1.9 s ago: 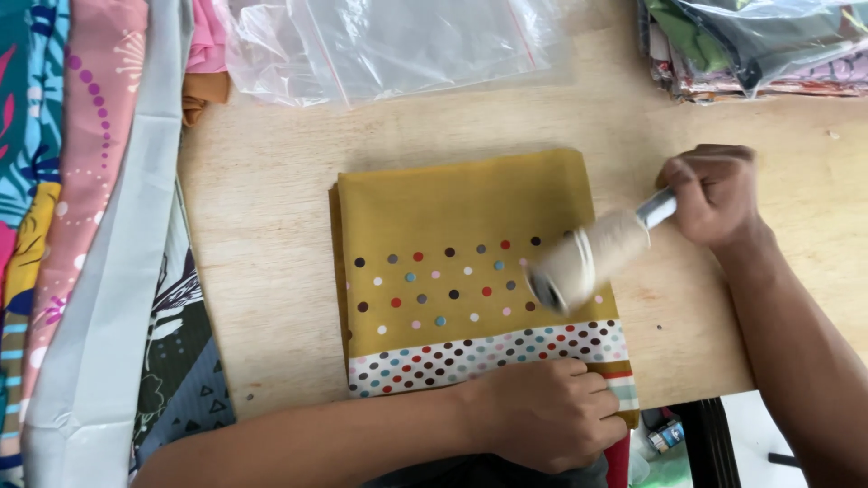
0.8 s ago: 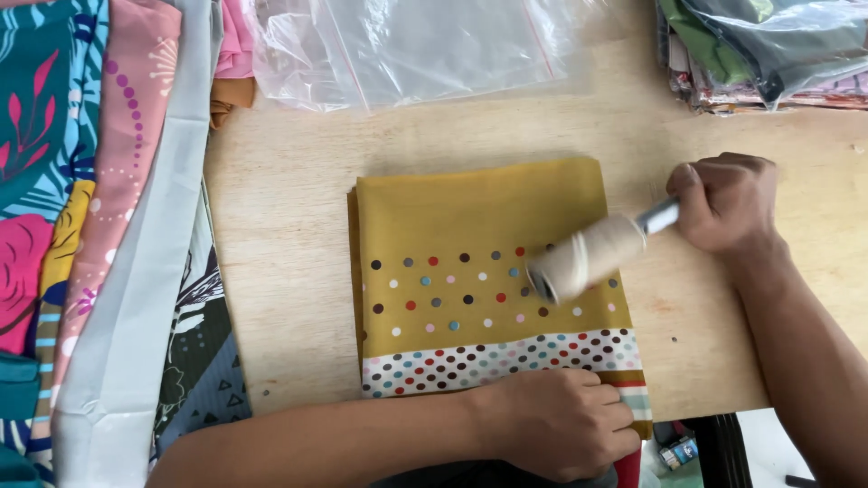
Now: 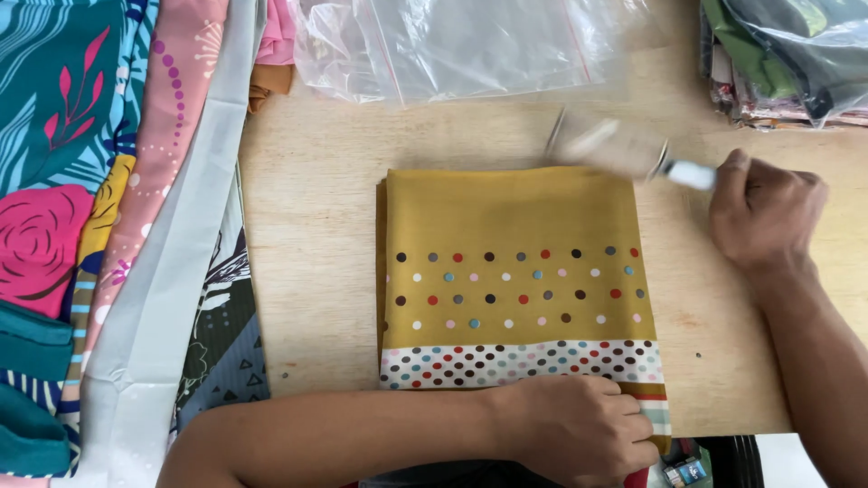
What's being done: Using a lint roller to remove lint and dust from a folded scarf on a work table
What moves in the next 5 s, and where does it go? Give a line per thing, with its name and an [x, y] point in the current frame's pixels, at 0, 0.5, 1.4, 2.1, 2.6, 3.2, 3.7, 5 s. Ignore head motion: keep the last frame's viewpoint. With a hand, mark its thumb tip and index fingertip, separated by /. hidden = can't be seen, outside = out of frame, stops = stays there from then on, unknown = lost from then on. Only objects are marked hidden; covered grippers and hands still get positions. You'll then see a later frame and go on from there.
lint roller with white handle: [627, 153] [625, 277] [632, 157] [629, 145] [638, 146] [681, 129] [616, 117] [503, 203]
folded mustard polka-dot scarf: [518, 304] [518, 304] [518, 304] [518, 304] [518, 304] [521, 305] [517, 306] [512, 255]
left hand: [638, 464]/[612, 454] [638, 458]/[616, 452] [628, 445]/[613, 452] outside/[630, 468] [449, 174]/[443, 175] [461, 200]/[418, 193] [434, 201]/[414, 207] [425, 148]/[428, 116]
right hand: [739, 150]/[742, 208] [717, 195]/[697, 226] [746, 149]/[750, 208] [746, 137]/[744, 197] [748, 140]/[731, 196] [619, 198]/[689, 239] [617, 190]/[628, 192] [565, 242]/[563, 205]

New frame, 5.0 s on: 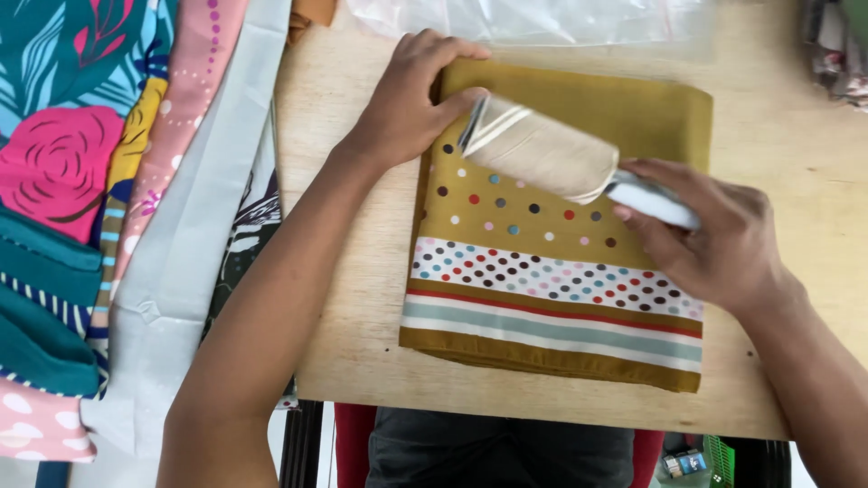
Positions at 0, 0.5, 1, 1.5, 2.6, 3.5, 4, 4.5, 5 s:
lint roller with white handle: [563, 163] [521, 210] [489, 315] [505, 260] [525, 215] [500, 346] [517, 249] [509, 348] [560, 305]
right hand: [628, 212]/[633, 169] [578, 256]/[582, 216] [559, 321]/[550, 295] [564, 282]/[573, 263] [581, 258]/[619, 251] [557, 354]/[585, 323] [572, 290]/[606, 281] [572, 352]/[611, 342] [628, 321]/[652, 306]

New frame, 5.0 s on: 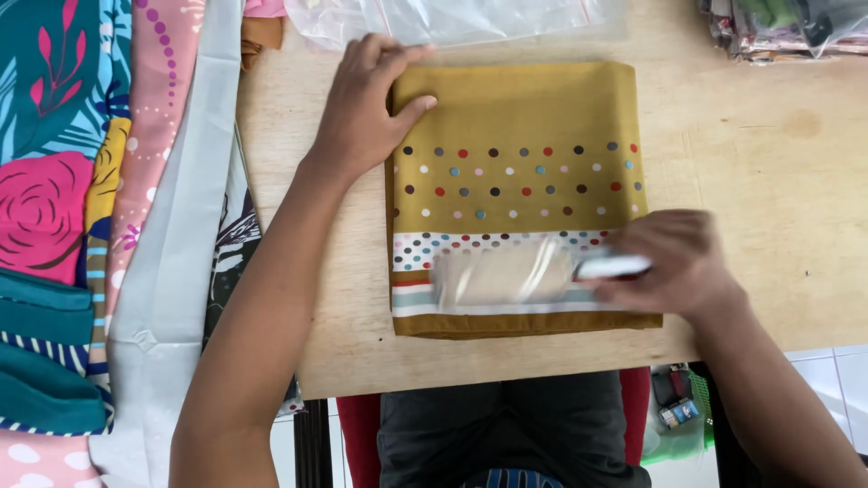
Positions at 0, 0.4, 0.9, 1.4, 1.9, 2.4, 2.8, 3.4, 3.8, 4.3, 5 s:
lint roller with white handle: [529, 274] [582, 294] [595, 244] [651, 253] [668, 198] [649, 254] [651, 245] [656, 244] [655, 223] [642, 277] [654, 301]
left hand: [432, 103]/[430, 49] [502, 169]/[518, 148] [502, 164]/[520, 144] [501, 164]/[522, 145] [582, 114]/[613, 95] [612, 130]/[635, 114] [607, 130]/[625, 113] [609, 127]/[628, 110] stops
right hand: [588, 276]/[607, 260] [652, 255]/[651, 277] [684, 217]/[696, 264] [748, 224]/[735, 268] [777, 193]/[770, 251] [754, 218]/[772, 263] [751, 211]/[764, 260] [777, 207]/[744, 240] [772, 208]/[743, 239] [749, 218]/[737, 265] [753, 218]/[753, 265]

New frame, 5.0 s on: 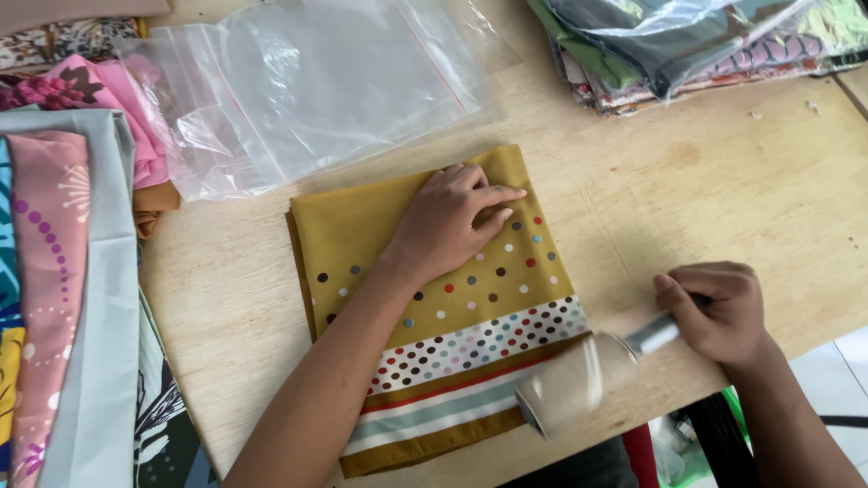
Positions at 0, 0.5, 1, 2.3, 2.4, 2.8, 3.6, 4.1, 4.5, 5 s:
lint roller with white handle: [597, 373] [591, 298] [599, 358] [601, 329] [583, 273] [572, 299] [594, 382] [579, 290] [572, 288] [601, 392]
right hand: [658, 274]/[675, 317] [675, 253]/[679, 292] [667, 266]/[667, 302] [690, 257]/[670, 296] [677, 247]/[671, 286] [662, 265]/[687, 318] [666, 281]/[660, 327] [667, 258]/[656, 288] [656, 262]/[666, 309] [660, 283]/[663, 327]

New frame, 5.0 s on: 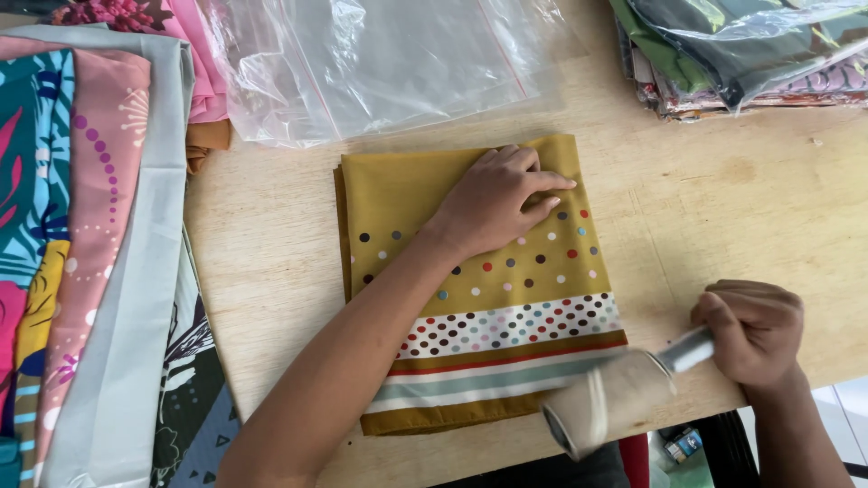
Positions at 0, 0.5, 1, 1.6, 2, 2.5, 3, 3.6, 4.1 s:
lint roller with white handle: [628, 392] [622, 309] [607, 320] [616, 283] [612, 315] [632, 347] [610, 322] [617, 296] [619, 371]
right hand: [707, 291]/[701, 336] [732, 270]/[704, 297] [695, 281]/[705, 329] [717, 268]/[698, 293] [697, 277]/[704, 327] [726, 278]/[707, 318] [692, 282]/[701, 329] [716, 270]/[703, 306] [701, 286]/[704, 330]

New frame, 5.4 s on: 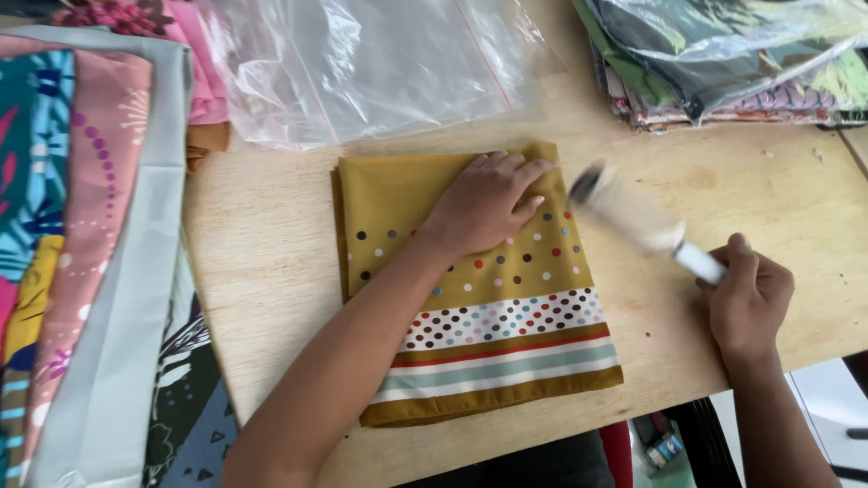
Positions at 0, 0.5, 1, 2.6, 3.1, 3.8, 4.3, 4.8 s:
lint roller with white handle: [646, 224] [570, 38] [577, 71] [631, 138] [631, 138] [579, 71] [597, 88] [477, 263]
folded mustard polka-dot scarf: [471, 281] [471, 281] [471, 281] [571, 125] [477, 252] [480, 246] stops
left hand: [543, 203]/[554, 167] [538, 198]/[538, 168] [528, 171]/[540, 145] [338, 268]/[401, 225] [397, 405]/[417, 397] [431, 170]/[446, 155] [448, 187]/[453, 157] [449, 189]/[455, 163]
right hand: [740, 238]/[700, 279] [590, 115]/[607, 100] [583, 143]/[575, 99] [749, 147]/[788, 100] [615, 367]/[603, 357] [588, 125]/[593, 87] [620, 143]/[616, 136] [534, 288]/[534, 265]

